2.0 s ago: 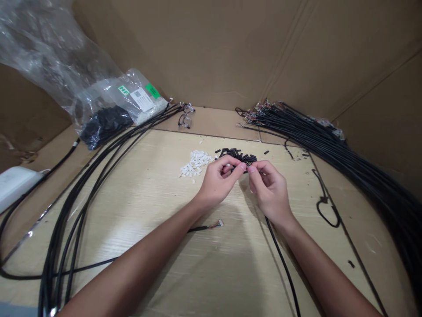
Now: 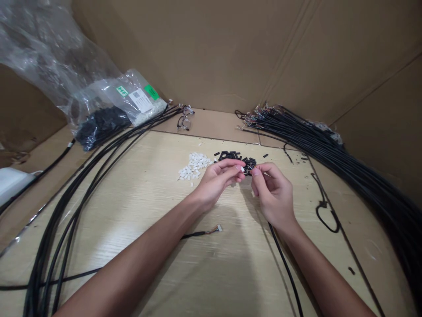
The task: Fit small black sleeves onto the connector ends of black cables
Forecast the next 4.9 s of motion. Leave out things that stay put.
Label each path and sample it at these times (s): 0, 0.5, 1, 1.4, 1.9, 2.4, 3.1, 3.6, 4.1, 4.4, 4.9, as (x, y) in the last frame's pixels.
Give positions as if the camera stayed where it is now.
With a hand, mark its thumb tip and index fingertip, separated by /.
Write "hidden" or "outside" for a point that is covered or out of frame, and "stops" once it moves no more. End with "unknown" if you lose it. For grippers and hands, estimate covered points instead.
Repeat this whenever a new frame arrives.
left hand: (245, 166)/(243, 165) (244, 164)/(240, 164) (243, 164)/(238, 164) (248, 170)/(243, 166) (245, 169)/(243, 163) (245, 169)/(244, 166) (248, 171)/(243, 169) (250, 172)/(246, 172) (252, 173)/(245, 173) (251, 171)/(244, 172) (249, 170)/(242, 168)
right hand: (250, 167)/(251, 175) (251, 166)/(252, 174) (250, 166)/(251, 174) (251, 167)/(251, 174) (251, 171)/(250, 176) (250, 177)/(248, 179) (250, 176)/(248, 179) (251, 175)/(248, 178) (250, 175)/(248, 180) (250, 175)/(247, 179) (249, 171)/(250, 173)

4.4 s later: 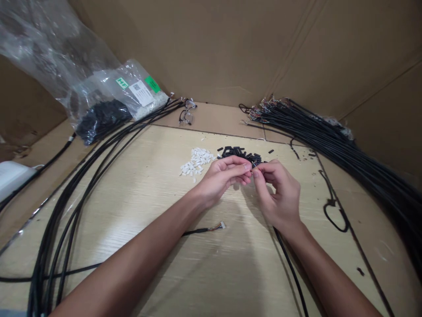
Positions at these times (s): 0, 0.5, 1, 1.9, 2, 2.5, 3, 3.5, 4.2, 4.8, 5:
left hand: (257, 167)/(250, 168) (255, 166)/(247, 164) (255, 168)/(248, 159) (252, 166)/(250, 158) (252, 167)/(250, 158) (255, 167)/(251, 161) (256, 168)/(257, 162) (256, 170)/(252, 163) (259, 170)/(250, 167) stops
right hand: (255, 171)/(253, 175) (255, 167)/(256, 169) (254, 165)/(261, 164) (252, 166)/(258, 165) (251, 167)/(258, 165) (254, 165)/(261, 164) (250, 165)/(255, 168) (253, 163)/(256, 169) (256, 161)/(261, 164) (254, 166)/(254, 175) (253, 165)/(255, 177)

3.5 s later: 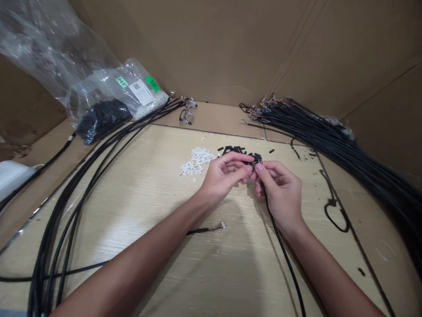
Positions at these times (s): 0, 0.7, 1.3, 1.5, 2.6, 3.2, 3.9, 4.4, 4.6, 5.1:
left hand: (257, 170)/(253, 162) (260, 170)/(251, 167) (254, 171)/(255, 171) (253, 169)/(254, 169) (254, 170)/(254, 170) (257, 167)/(255, 166) stops
right hand: (254, 163)/(257, 169) (257, 161)/(262, 164) (254, 166)/(254, 174) (254, 165)/(255, 177) (254, 165)/(255, 172) (262, 167)/(258, 170) (262, 170)/(255, 175) stops

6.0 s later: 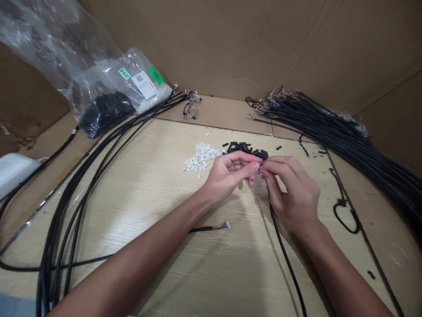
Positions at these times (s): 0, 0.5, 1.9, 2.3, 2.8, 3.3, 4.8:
black cable with coloured wire ends: (278, 233) (278, 232) (281, 234) (277, 233) (287, 233) (290, 232) (282, 234)
left hand: (272, 168)/(261, 165) (260, 159)/(254, 157) (265, 166)/(260, 166) (268, 165)/(259, 165) (263, 166)/(259, 167) (268, 161)/(258, 167) (260, 161)/(253, 172)
right hand: (265, 171)/(256, 172) (260, 166)/(266, 161) (264, 164)/(266, 167) (258, 167)/(258, 170) (263, 163)/(264, 169) (267, 160)/(268, 167) (267, 170)/(263, 171)

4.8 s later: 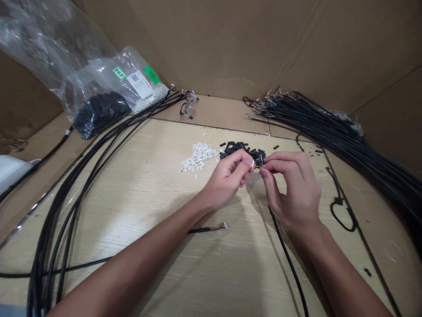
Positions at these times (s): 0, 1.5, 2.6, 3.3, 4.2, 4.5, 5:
left hand: (257, 160)/(250, 172) (257, 156)/(247, 169) (256, 160)/(247, 170) (256, 159)/(248, 171) (265, 157)/(246, 171) (257, 157)/(247, 171) (255, 157)/(247, 171)

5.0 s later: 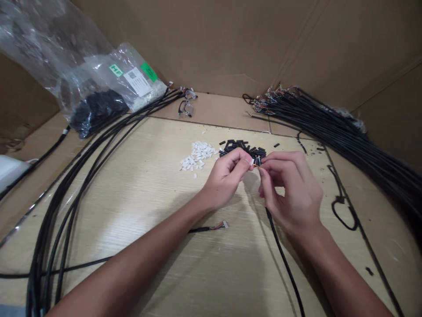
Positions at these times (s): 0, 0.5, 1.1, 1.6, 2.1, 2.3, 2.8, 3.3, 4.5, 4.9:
left hand: (255, 156)/(247, 170) (258, 156)/(246, 169) (260, 156)/(246, 169) (261, 157)/(247, 170) (265, 160)/(249, 173) (263, 156)/(247, 171) (263, 157)/(246, 172) (267, 158)/(248, 173) (264, 154)/(248, 171) (262, 156)/(250, 170)

